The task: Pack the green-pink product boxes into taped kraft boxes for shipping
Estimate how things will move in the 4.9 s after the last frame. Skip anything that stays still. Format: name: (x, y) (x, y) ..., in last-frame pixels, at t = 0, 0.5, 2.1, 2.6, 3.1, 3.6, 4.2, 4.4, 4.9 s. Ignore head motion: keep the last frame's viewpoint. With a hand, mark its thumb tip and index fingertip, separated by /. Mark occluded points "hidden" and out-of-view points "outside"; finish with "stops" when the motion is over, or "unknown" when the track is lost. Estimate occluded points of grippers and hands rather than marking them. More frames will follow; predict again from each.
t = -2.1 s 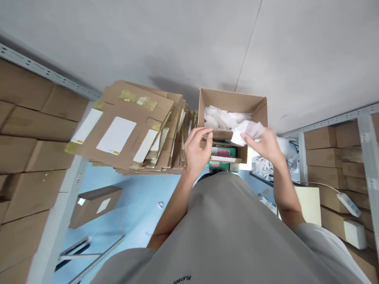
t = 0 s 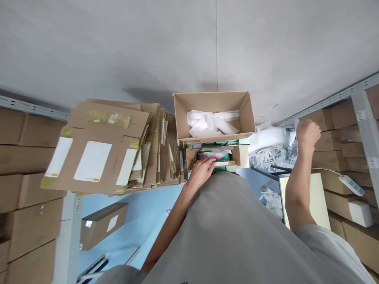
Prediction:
small kraft shipping box: (214, 157) (214, 157) (215, 158) (211, 159) (214, 159) (215, 162) (283, 199) (302, 213) (309, 221)
green-pink product box: (213, 156) (213, 156) (213, 156) (213, 156) (213, 158) (215, 162) (283, 200) (302, 214) (310, 221)
white foam sheet: hidden hidden hidden (212, 138) (215, 155) (215, 161) (284, 197) (303, 212) (310, 220)
left hand: (213, 163)/(217, 160) (215, 167)/(217, 165) (211, 168)/(215, 166) (210, 169)/(215, 167) (196, 164)/(194, 156) (197, 170)/(196, 160) (266, 190)/(270, 180) (288, 201)/(293, 193) (301, 208)/(307, 204)
right hand: (299, 121)/(299, 123) (214, 128)/(210, 119) unknown

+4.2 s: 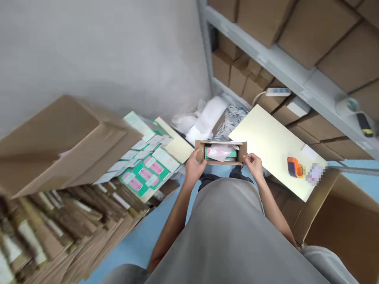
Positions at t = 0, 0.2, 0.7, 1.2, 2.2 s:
small kraft shipping box: (221, 153) (252, 148) (268, 148) (268, 146) (271, 147)
green-pink product box: (221, 154) (249, 149) (264, 148) hidden hidden
white foam sheet: (220, 151) (251, 147) (268, 147) (268, 146) hidden
left hand: (203, 159)/(201, 148) (235, 149)/(236, 140) (254, 144)/(257, 137) (259, 149)/(257, 143) (261, 141)/(261, 141)
right hand: (242, 155)/(245, 160) (270, 155)/(268, 160) (282, 154)/(283, 156) (286, 142)/(283, 146) (282, 152)/(281, 155)

